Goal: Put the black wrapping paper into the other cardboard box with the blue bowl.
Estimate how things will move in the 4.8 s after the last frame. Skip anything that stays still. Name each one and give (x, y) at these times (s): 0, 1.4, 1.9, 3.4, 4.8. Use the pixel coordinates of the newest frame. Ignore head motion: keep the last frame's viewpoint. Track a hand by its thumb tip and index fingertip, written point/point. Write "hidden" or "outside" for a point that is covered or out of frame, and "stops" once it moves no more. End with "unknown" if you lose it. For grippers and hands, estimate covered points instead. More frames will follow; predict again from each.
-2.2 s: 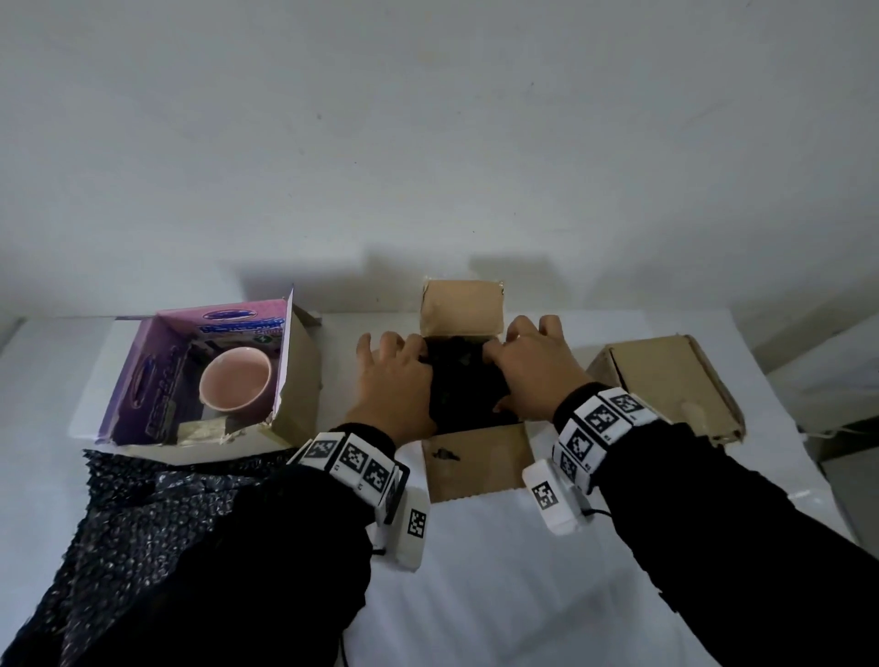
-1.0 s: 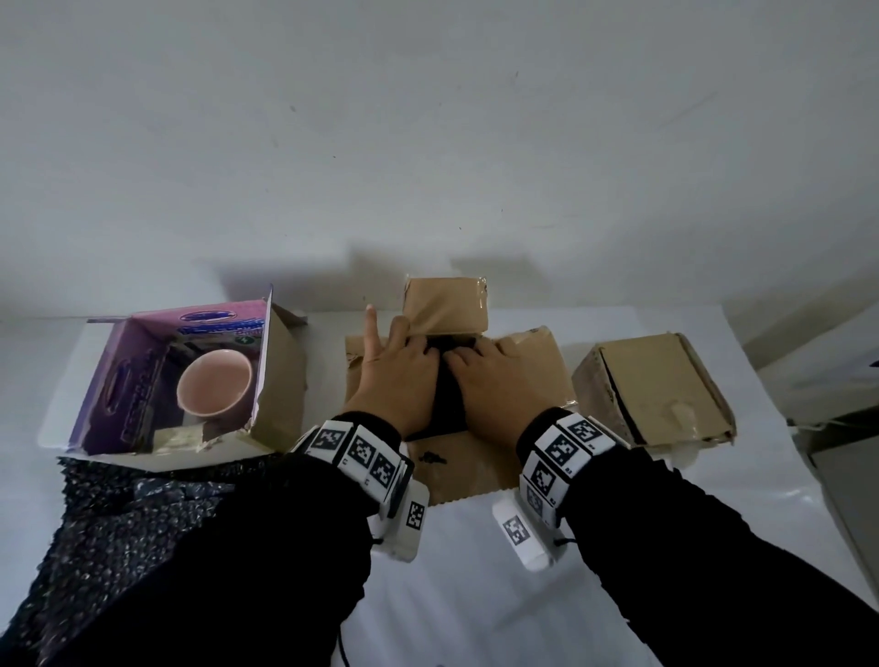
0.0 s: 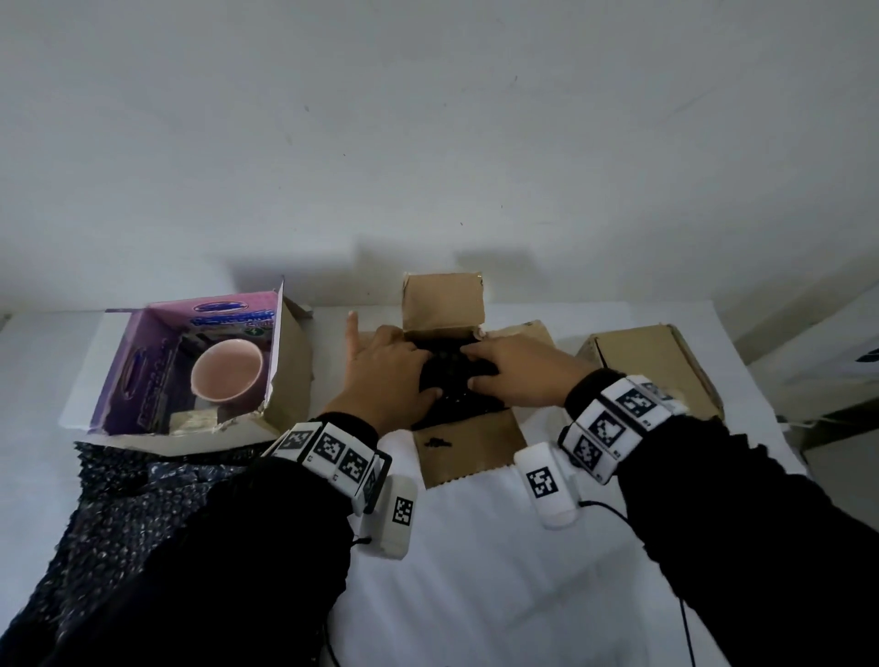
small brown cardboard box: (456, 385) (448, 381) (457, 395) (435, 387) (453, 379)
black bubble wrap sheet: (453, 378) (455, 392) (455, 392) (425, 376) hidden
left hand: (441, 390)/(430, 365) (394, 391)/(350, 336) (434, 377)/(444, 354) (418, 306)/(388, 260) (450, 388)/(427, 350)
right hand: (469, 381)/(466, 361) (464, 289)/(471, 276) (481, 365)/(467, 363) (441, 401)/(436, 369) (469, 320)/(454, 306)

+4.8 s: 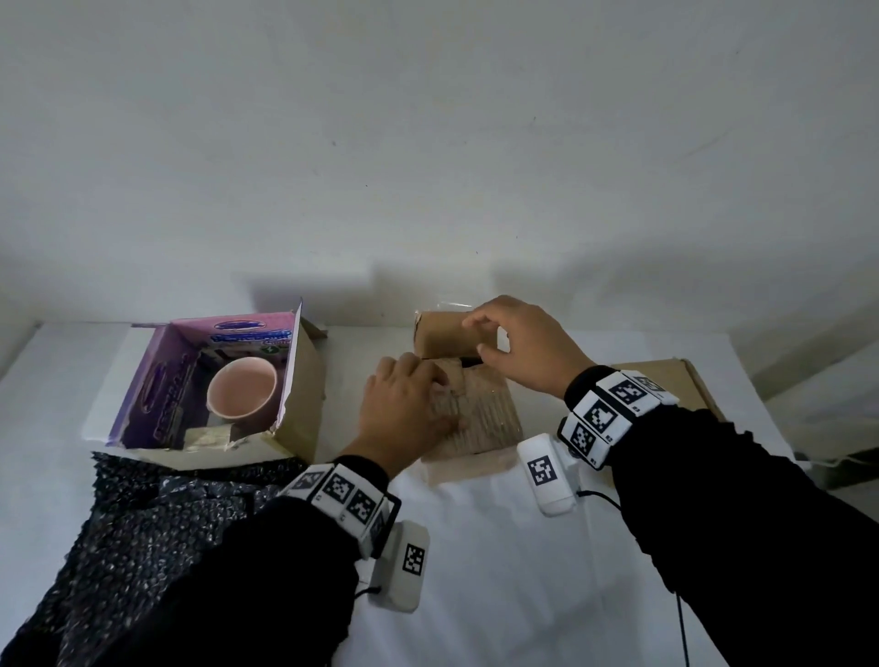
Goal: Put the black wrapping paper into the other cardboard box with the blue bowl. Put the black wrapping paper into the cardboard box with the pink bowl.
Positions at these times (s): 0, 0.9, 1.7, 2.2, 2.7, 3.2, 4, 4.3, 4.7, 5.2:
small brown cardboard box: (464, 406) (461, 411) (462, 413) (469, 412) (468, 404) (487, 408) (504, 405) (506, 412) stops
black bubble wrap sheet: (151, 543) (151, 543) (151, 543) (151, 543) (151, 543) (151, 543) (151, 543) (151, 543) (151, 543) outside
left hand: (460, 415)/(439, 375) (466, 420)/(398, 337) (434, 400)/(419, 365) (414, 392)/(403, 357) (446, 461)/(449, 447) (467, 463)/(458, 457) (435, 473)/(433, 439) (278, 525)/(277, 509) outside/(114, 627) (128, 646)/(107, 614)
right hand: (482, 348)/(468, 333) (452, 355)/(456, 319) (473, 433)/(465, 428) (469, 454)/(464, 450) (481, 467)/(458, 424) (521, 467)/(510, 458) (476, 474)/(470, 450) (366, 530)/(359, 516) (243, 643)/(241, 613) (150, 639)/(186, 517)

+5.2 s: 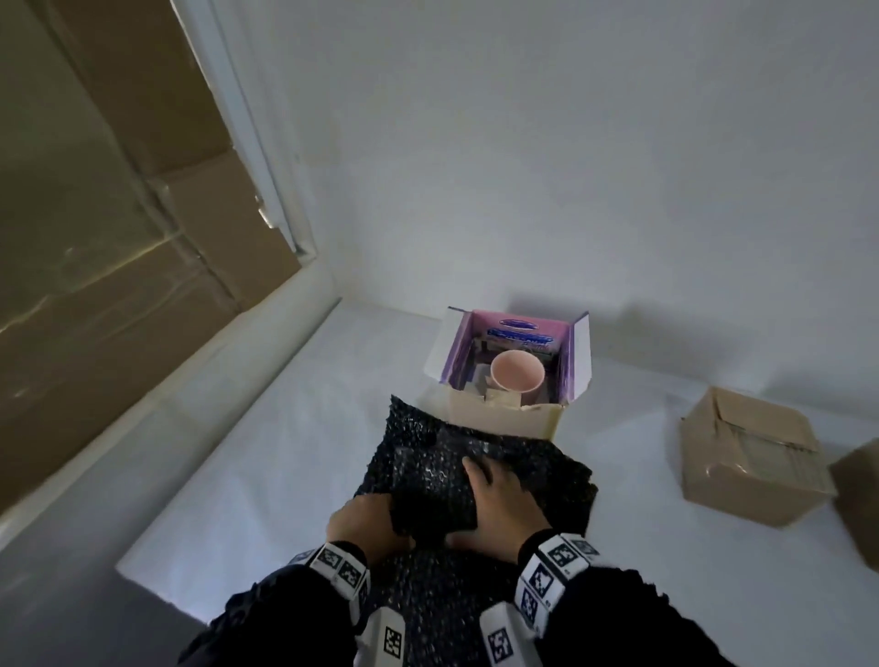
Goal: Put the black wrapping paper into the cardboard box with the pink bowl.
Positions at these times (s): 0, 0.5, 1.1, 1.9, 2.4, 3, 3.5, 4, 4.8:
black bubble wrap sheet: (433, 495) (458, 447) (473, 385) (498, 323) (492, 370) (487, 374) (487, 363) stops
black bubble wrap sheet: hidden hidden hidden (463, 519) (463, 519) (463, 519) (463, 519) (472, 519) (513, 417)
left hand: (414, 540)/(392, 513) (428, 463)/(429, 446) (430, 367)/(440, 376) (464, 377)/(461, 334) (467, 375)/(462, 332) (465, 369)/(460, 331) (457, 450)/(434, 442) (468, 474)/(456, 436) (463, 412)/(462, 412)
right hand: (447, 536)/(468, 456) (473, 435)/(479, 408) (491, 383)/(477, 361) (489, 326)/(501, 306) (477, 372)/(488, 368) (481, 358)/(489, 354) (495, 435)/(499, 423) (488, 488)/(496, 477) (591, 374)/(571, 353)

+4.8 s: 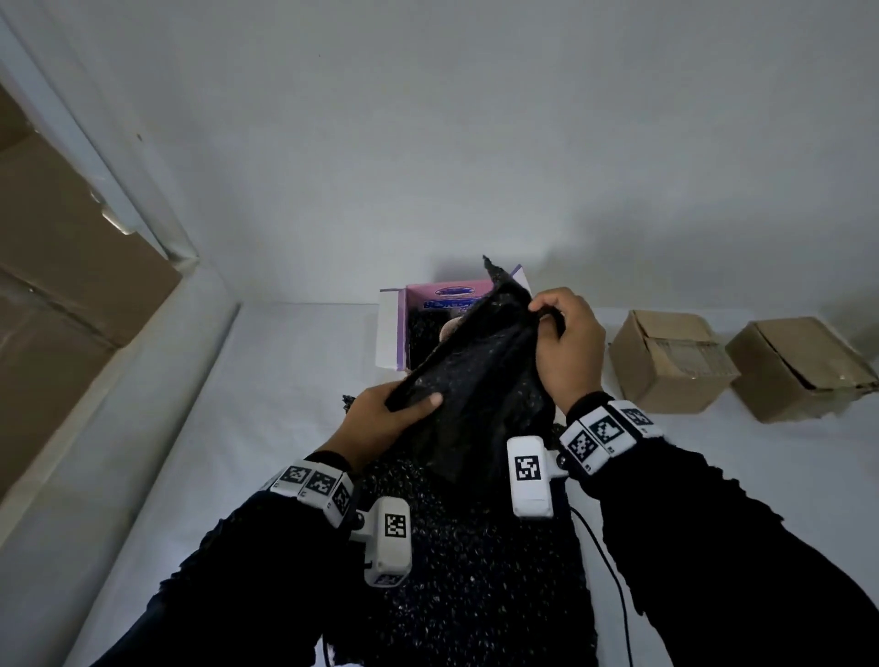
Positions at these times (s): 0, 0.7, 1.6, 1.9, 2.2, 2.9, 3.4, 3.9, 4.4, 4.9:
black bubble wrap sheet: (481, 385) (442, 288) (465, 308) (464, 299) (500, 306) (500, 335) stops
black bubble wrap sheet: (467, 571) (467, 571) (467, 571) (467, 571) (467, 571) (467, 571) (467, 571) (479, 407) (480, 313) (466, 346)
left hand: (438, 395)/(433, 395) (427, 289)/(451, 293) (460, 366)/(454, 360) (460, 367)/(452, 348) (460, 367)/(448, 343) (445, 388)/(448, 372) (435, 446)/(435, 434) (463, 452)/(453, 439) (464, 344)/(476, 323) (462, 349)/(463, 323)
right hand: (552, 325)/(531, 309) (449, 285)/(447, 276) (468, 318)/(475, 312) (474, 302)/(471, 298) (460, 331)/(470, 336) (477, 305)/(473, 305) (477, 523)/(484, 438) (519, 393)/(525, 370) (500, 327)/(483, 288) (475, 347)/(457, 336)

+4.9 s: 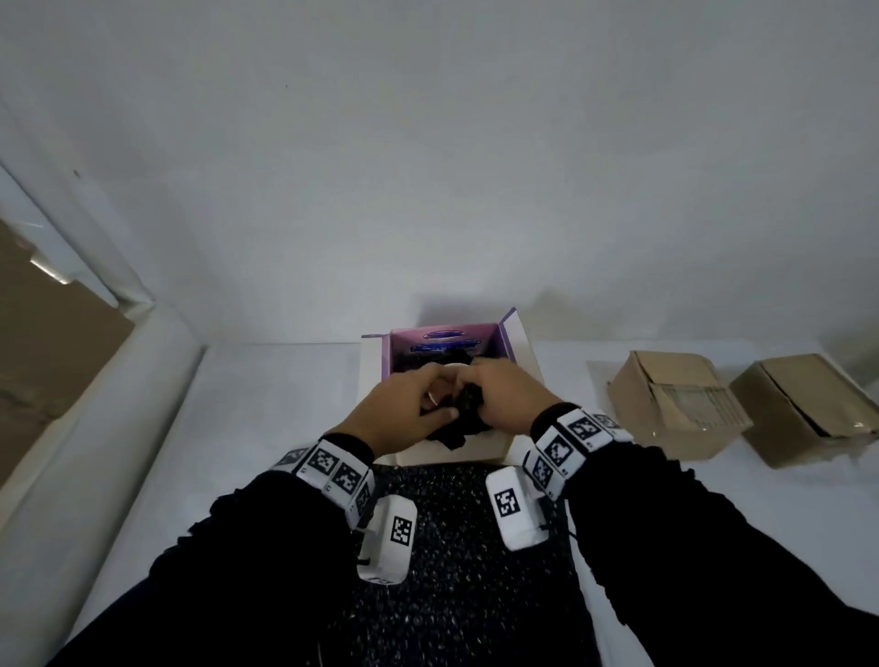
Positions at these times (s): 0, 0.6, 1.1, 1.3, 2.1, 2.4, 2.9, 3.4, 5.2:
black bubble wrap sheet: hidden hidden hidden hidden (467, 496) (480, 504) (514, 463) (600, 374) (446, 409)
black bubble wrap sheet: (460, 571) (460, 571) (460, 571) (460, 571) (431, 588) (433, 612) (441, 596) (454, 578) (454, 578)
left hand: (456, 411)/(456, 379) (436, 418)/(436, 401) (442, 415)/(424, 426) (424, 432)/(412, 413) (397, 551)/(344, 514) (374, 583)/(374, 539) (383, 581)/(342, 535) (456, 546)/(400, 563) (439, 428)/(426, 426)
right hand: (469, 406)/(449, 392) (464, 425)/(453, 385) (467, 417)/(479, 405) (502, 465)/(493, 444) (484, 563)/(501, 546) (504, 549)/(515, 500) (560, 488)/(570, 486) (656, 367)/(659, 324) (464, 423)/(459, 421)

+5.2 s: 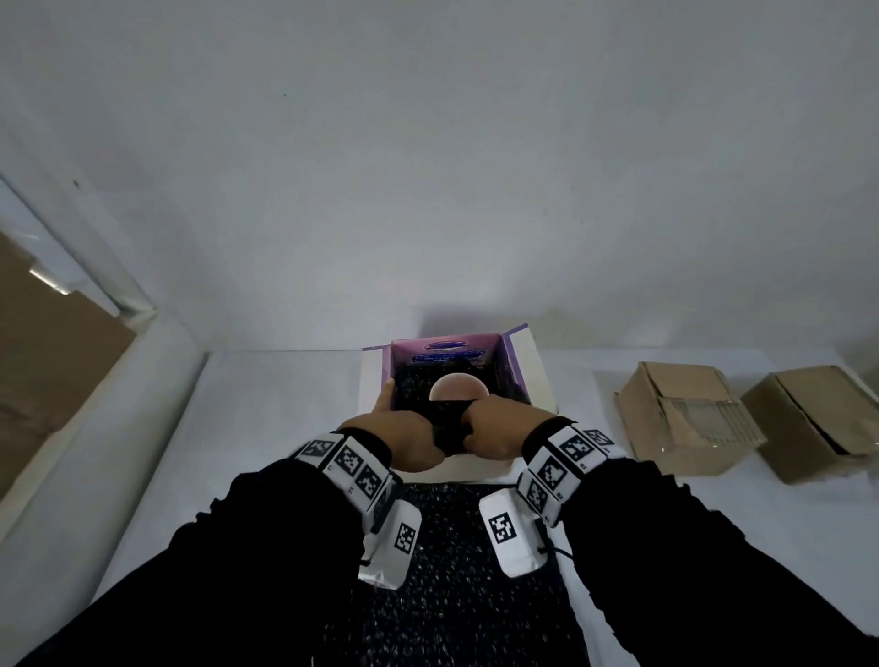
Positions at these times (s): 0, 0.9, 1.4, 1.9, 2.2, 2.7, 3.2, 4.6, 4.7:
black bubble wrap sheet: (448, 422) (452, 433) (452, 437) (450, 440) (459, 442) (459, 442) hidden hidden hidden
black bubble wrap sheet: (456, 578) (456, 578) (456, 578) (456, 578) (456, 578) (449, 604) (457, 495) (454, 380) (461, 379)
left hand: (441, 443)/(427, 439) (427, 429)/(422, 421) (433, 433)/(422, 439) (420, 446)/(440, 455) (374, 458)/(370, 449) (413, 648)/(367, 546) (456, 590)/(430, 531) (405, 404)/(403, 409) (406, 405)/(407, 413)
right hand: (466, 438)/(461, 435) (475, 421)/(478, 414) (479, 415)/(472, 416) (462, 435)/(477, 444) (492, 487)/(500, 482) (513, 613)/(515, 540) (554, 508)/(519, 478) (479, 417)/(474, 409) (479, 426)/(483, 430)

